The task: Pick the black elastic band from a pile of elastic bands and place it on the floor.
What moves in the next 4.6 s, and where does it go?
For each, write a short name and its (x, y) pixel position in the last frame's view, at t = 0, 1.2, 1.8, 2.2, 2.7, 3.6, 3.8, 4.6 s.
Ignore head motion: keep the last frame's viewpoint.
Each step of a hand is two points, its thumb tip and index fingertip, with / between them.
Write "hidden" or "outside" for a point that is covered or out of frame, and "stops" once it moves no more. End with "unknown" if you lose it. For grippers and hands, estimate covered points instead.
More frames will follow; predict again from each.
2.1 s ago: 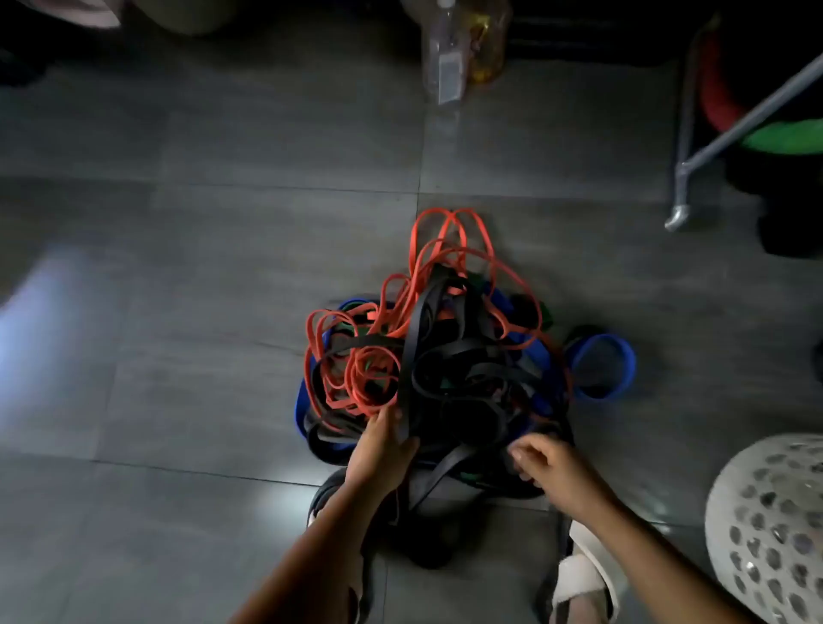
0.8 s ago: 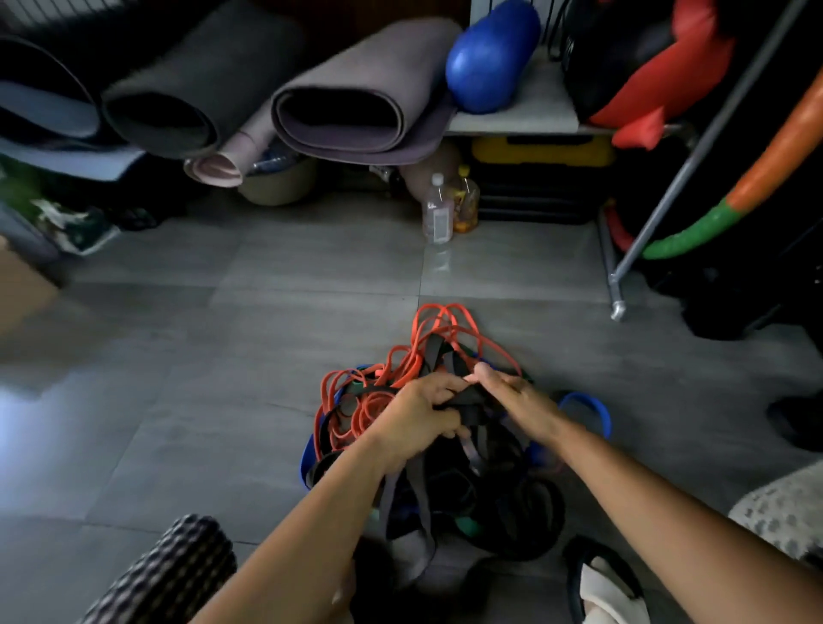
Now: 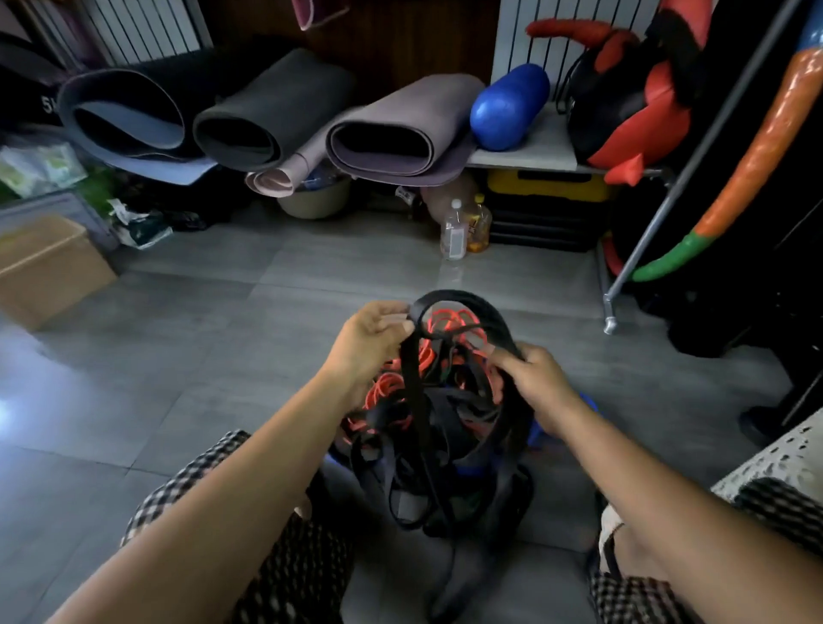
black elastic bands: (450, 412) (480, 392) (479, 384) (484, 361) (474, 378) (519, 395) (509, 421) (507, 440)
left hand: (408, 327)/(413, 312) (404, 445)/(402, 424) (451, 360)/(461, 348) (496, 315)/(495, 304) (479, 340)/(484, 329) (555, 419)/(559, 405) (527, 450)/(506, 426) (393, 437)/(385, 423)
right hand: (481, 345)/(488, 364) (500, 359)/(505, 346) (519, 336)/(531, 335) (495, 327)/(473, 317) (467, 367)/(471, 353) (542, 334)/(530, 348) (508, 388)/(516, 395) (526, 392)/(548, 376)

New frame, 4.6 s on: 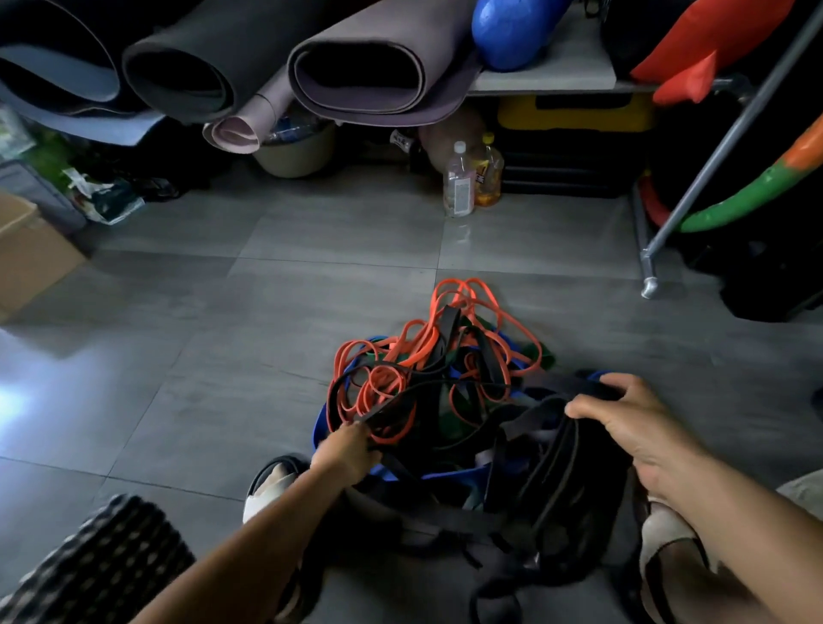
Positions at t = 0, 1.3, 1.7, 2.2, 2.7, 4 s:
black elastic bands: (527, 463) (544, 421) (544, 433) (679, 589) outside outside
left hand: (384, 453)/(375, 432) (428, 419)/(423, 399) (450, 419)/(449, 405) (623, 465)/(647, 445) outside/(593, 465) (149, 406)/(133, 425)
right hand: (553, 409)/(582, 378) (562, 382)/(588, 336) (588, 374)/(611, 332) (727, 413)/(754, 343) (650, 478)/(614, 435) outside

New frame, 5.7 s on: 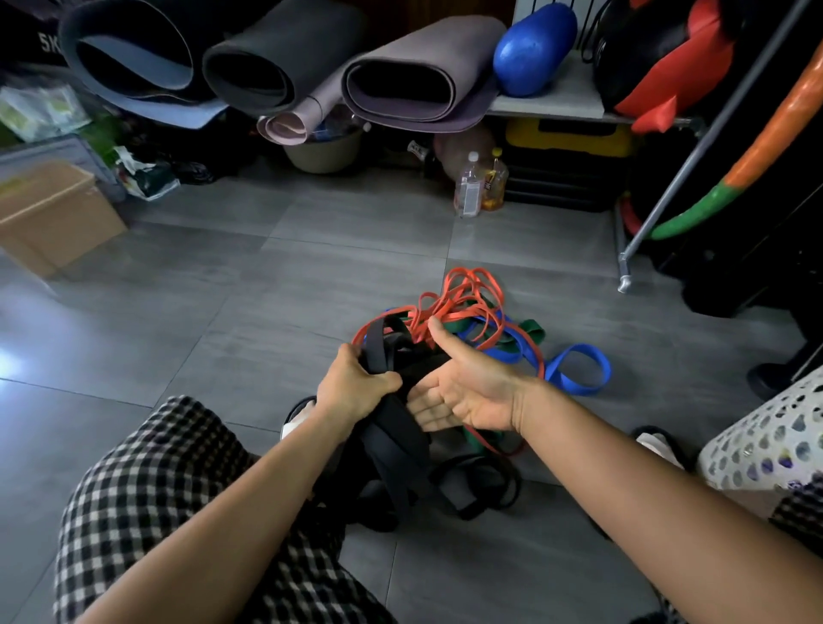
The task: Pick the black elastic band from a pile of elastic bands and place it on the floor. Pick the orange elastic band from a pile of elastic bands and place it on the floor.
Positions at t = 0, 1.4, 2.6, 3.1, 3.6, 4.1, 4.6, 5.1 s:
black elastic bands: (392, 425) (350, 414) (293, 308) stops
orange elastic bands: (463, 309) (463, 309) (463, 309) (463, 309) (463, 309) (435, 322) (445, 346) (510, 358)
left hand: (399, 378)/(374, 363) (282, 314)/(272, 327) (273, 330)/(272, 344) (369, 321)/(364, 320) (361, 346)/(352, 330) (353, 334)/(355, 301) (358, 339)/(359, 325) (421, 349)/(413, 331)
right hand: (425, 323)/(397, 413) (392, 477)/(382, 473) (362, 321)/(367, 320) (448, 409)/(458, 404) (416, 374)/(431, 368) (393, 334)/(440, 333) (451, 372)/(463, 365) (549, 367)/(553, 365)

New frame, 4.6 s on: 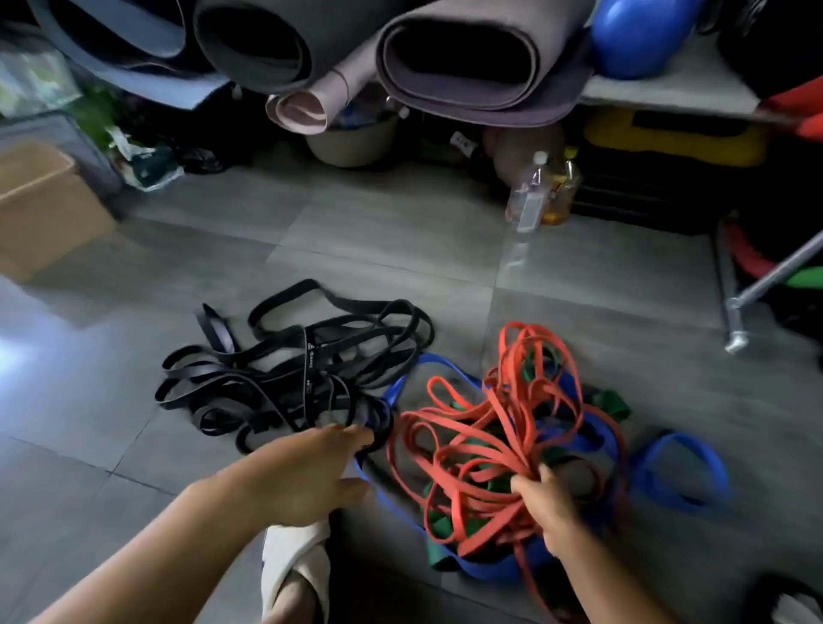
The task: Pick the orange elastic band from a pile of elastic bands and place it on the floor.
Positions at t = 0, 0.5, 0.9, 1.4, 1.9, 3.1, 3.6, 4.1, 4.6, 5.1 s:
orange elastic bands: (499, 444) (626, 537) outside outside outside (597, 410) (618, 407) (700, 428) (687, 401) (588, 365)
left hand: (375, 482)/(377, 440) (490, 553)/(470, 488) outside/(568, 501) (783, 558)/(707, 353) (762, 435)/(761, 411) (658, 344)/(691, 348) (501, 303)/(459, 260) (784, 521)/(668, 391) (713, 415)/(667, 366) (616, 337)/(573, 315)
right hand: (506, 483)/(520, 464) (716, 580)/(728, 583) outside outside outside (597, 432)/(593, 466) outside/(782, 499) outside/(693, 354) (809, 315)/(767, 340) (688, 378)/(685, 392)

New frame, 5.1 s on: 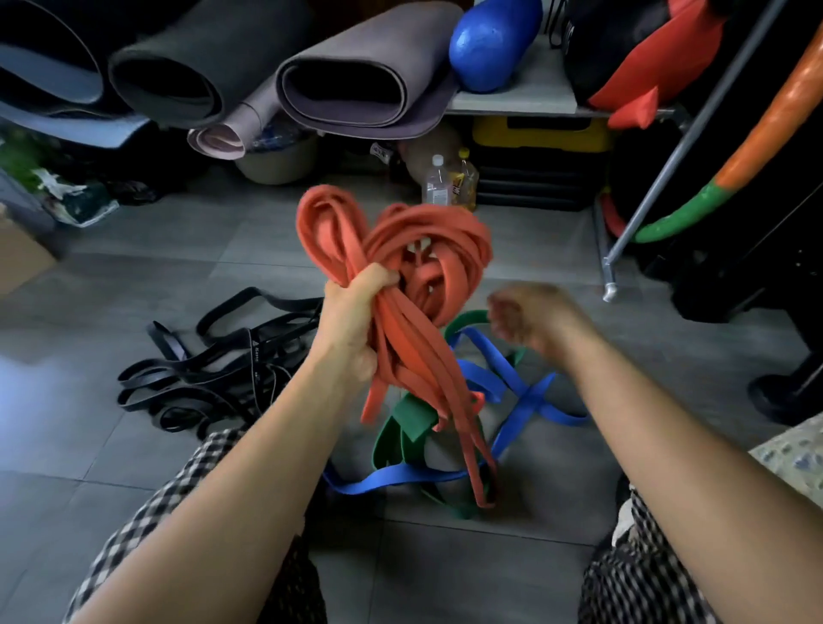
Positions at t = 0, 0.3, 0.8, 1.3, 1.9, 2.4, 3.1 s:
orange elastic bands: (401, 296) (351, 285) (336, 287) (331, 294) (374, 286) (263, 285) (437, 379)
green elastic band: (424, 431) (424, 431) (415, 423) (451, 386) (444, 426) stops
left hand: (402, 273)/(393, 267) (341, 254)/(353, 259) (324, 254)/(339, 257) (313, 272)/(312, 268) (360, 253)/(380, 254) (234, 234)/(233, 236) (484, 417)/(415, 346)
right hand: (484, 301)/(476, 308) (437, 399)/(418, 408) (403, 392)/(398, 404) (486, 333)/(533, 339) (448, 367)/(462, 329) (399, 453)/(407, 459) (449, 311)/(422, 330)

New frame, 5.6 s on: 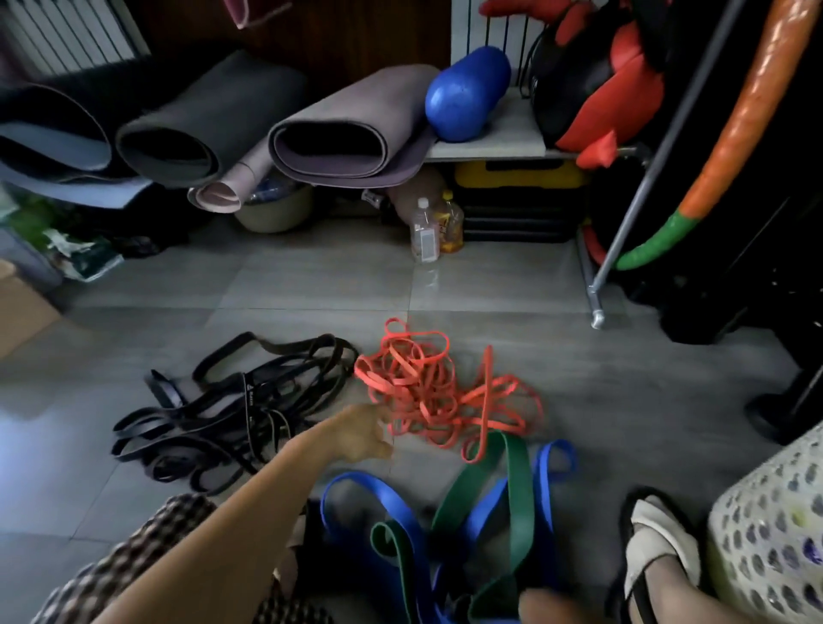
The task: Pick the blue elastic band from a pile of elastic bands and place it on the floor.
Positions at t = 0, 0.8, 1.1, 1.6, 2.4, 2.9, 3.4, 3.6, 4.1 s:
blue elastic band: hidden (518, 472) (498, 464) (522, 501) (570, 476) (600, 484) (525, 520) (517, 512) (510, 497)
green elastic band: hidden outside outside outside outside outside outside outside (503, 573)

